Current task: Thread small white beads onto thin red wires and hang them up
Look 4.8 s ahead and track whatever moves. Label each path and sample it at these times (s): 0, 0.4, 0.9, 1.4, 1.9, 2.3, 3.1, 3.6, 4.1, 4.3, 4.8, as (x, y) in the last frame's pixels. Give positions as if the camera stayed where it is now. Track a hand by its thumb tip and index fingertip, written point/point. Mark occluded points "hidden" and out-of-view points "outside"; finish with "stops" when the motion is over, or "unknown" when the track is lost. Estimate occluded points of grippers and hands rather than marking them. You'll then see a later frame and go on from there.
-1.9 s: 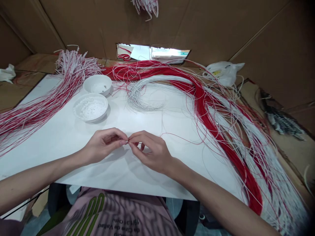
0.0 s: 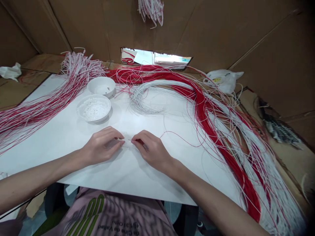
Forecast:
thin red wire: (173, 132) (173, 131) (174, 132) (175, 135) (175, 136) (175, 135) (174, 137) (175, 136) (141, 135) (172, 132) (175, 131)
small white bead: hidden hidden (122, 134) (129, 141) (129, 142) (129, 142) (129, 143) (130, 143) hidden hidden hidden
left hand: (121, 141)/(124, 140) (119, 136)/(120, 136) (121, 135)/(123, 135) (126, 142)/(127, 139) (126, 143)/(127, 140) (127, 143)/(128, 142) (128, 145)/(128, 143) (126, 144)/(129, 144) (120, 135)/(120, 135) (123, 141)/(126, 141) (118, 133)/(121, 131)
right hand: (135, 140)/(132, 143) (136, 139)/(134, 140) (136, 140)/(134, 142) (136, 145)/(134, 146) (136, 145)/(134, 147) (135, 146)/(134, 147) (134, 146)/(131, 149) (133, 145)/(129, 145) (151, 136)/(144, 135) (133, 143)/(131, 142) (138, 138)/(136, 140)

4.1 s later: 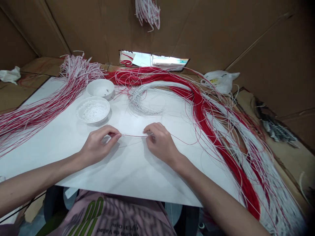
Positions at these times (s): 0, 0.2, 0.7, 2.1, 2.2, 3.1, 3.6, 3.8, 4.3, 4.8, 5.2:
thin red wire: (140, 136) (171, 133) (174, 132) (174, 137) stops
left hand: (119, 136)/(120, 136) (122, 142)/(125, 143) (118, 134)/(120, 132) (127, 143)/(127, 141) (127, 143)/(127, 141) (125, 144)/(126, 144) (125, 146)/(128, 146) (126, 146)/(128, 146) (124, 147)/(128, 146) (123, 146)/(128, 147) (123, 145)/(128, 147)
right hand: (150, 137)/(144, 136) (132, 145)/(130, 143) (137, 139)/(136, 141) (136, 147)/(134, 150) (136, 147)/(134, 150) (136, 148)/(134, 152) (134, 149)/(132, 153) (133, 149)/(131, 152) (133, 148)/(130, 151) stops

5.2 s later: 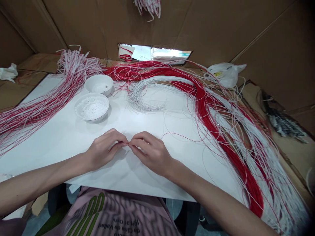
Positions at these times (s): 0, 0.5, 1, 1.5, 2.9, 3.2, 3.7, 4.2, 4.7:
thin red wire: (173, 133) (173, 134) (173, 133) (174, 133) (177, 126) (177, 126) (175, 127) (174, 129) (175, 131)
small white bead: hidden hidden hidden hidden hidden hidden (125, 132) (130, 138) (130, 141)
left hand: (123, 142)/(128, 144) (124, 143)/(128, 144) (123, 143)/(129, 143) (125, 143)/(127, 145) (121, 134)/(124, 132) (121, 133)/(123, 133) (122, 132)/(125, 132) (127, 138)/(127, 137) (127, 141)/(127, 139)
right hand: (132, 144)/(130, 146) (133, 144)/(130, 146) (132, 144)/(130, 144) (132, 143)/(130, 145) (138, 135)/(136, 137) (138, 135)/(138, 137) (137, 136)/(136, 137) (136, 142)/(135, 143) (136, 143)/(134, 146)

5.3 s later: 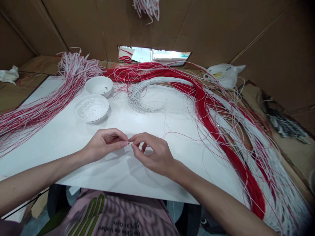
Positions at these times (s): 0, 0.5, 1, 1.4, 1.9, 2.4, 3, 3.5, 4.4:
thin red wire: (174, 132) (174, 133) (173, 134) (173, 133) (173, 134) (141, 133) (171, 127) (175, 128) (175, 133)
left hand: (127, 144)/(127, 141) (128, 146)/(127, 143) (129, 147)/(127, 144) (129, 145)/(128, 145) (124, 142)/(127, 143) (119, 134)/(119, 134) (122, 138)/(124, 138) (120, 133)/(121, 128) (127, 139)/(127, 138)
right hand: (136, 145)/(134, 149) (133, 146)/(131, 148) (133, 145)/(129, 147) (134, 143)/(130, 144) (133, 143)/(131, 144) (150, 133)/(145, 129) (135, 140)/(133, 138) (138, 137)/(135, 138) (137, 144)/(135, 146)

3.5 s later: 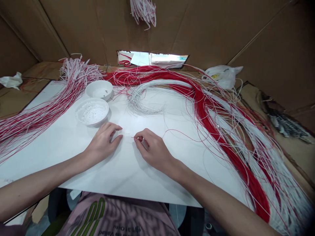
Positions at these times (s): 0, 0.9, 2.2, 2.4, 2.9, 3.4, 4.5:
thin red wire: (174, 130) (174, 134) stops
left hand: (120, 135)/(121, 130) (127, 141)/(127, 140) (128, 144)/(127, 143) (128, 144)/(127, 143) (128, 145)/(127, 143) (127, 145)/(127, 143) (125, 146)/(128, 143)
right hand: (138, 139)/(135, 140) (137, 146)/(134, 148) (136, 146)/(133, 149) (136, 146)/(132, 148) (136, 146)/(132, 148) (135, 147)/(132, 150) (133, 146)/(130, 146)

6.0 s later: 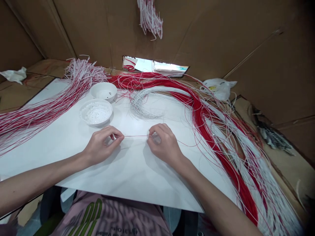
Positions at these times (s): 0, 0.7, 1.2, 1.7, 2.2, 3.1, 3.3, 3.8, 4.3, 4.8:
thin red wire: (140, 136) (175, 135) (174, 136) (176, 140) stops
small white bead: hidden hidden (127, 133) (130, 140) (131, 144) (132, 144) (131, 145) (131, 147) stops
left hand: (121, 137)/(122, 139) (122, 131)/(125, 130) (125, 132)/(128, 133) (129, 141)/(129, 140) (129, 144)/(130, 142) (130, 145)/(129, 143) (129, 145)/(129, 145) (130, 147)/(130, 146) stops
right hand: (153, 137)/(151, 137) (140, 142)/(137, 143) (138, 142)/(137, 144) (139, 146)/(138, 148) (138, 148)/(136, 150) (138, 149)/(136, 151) (138, 149)/(135, 151) (136, 150)/(134, 153) (135, 150)/(133, 152) (133, 149)/(132, 150)

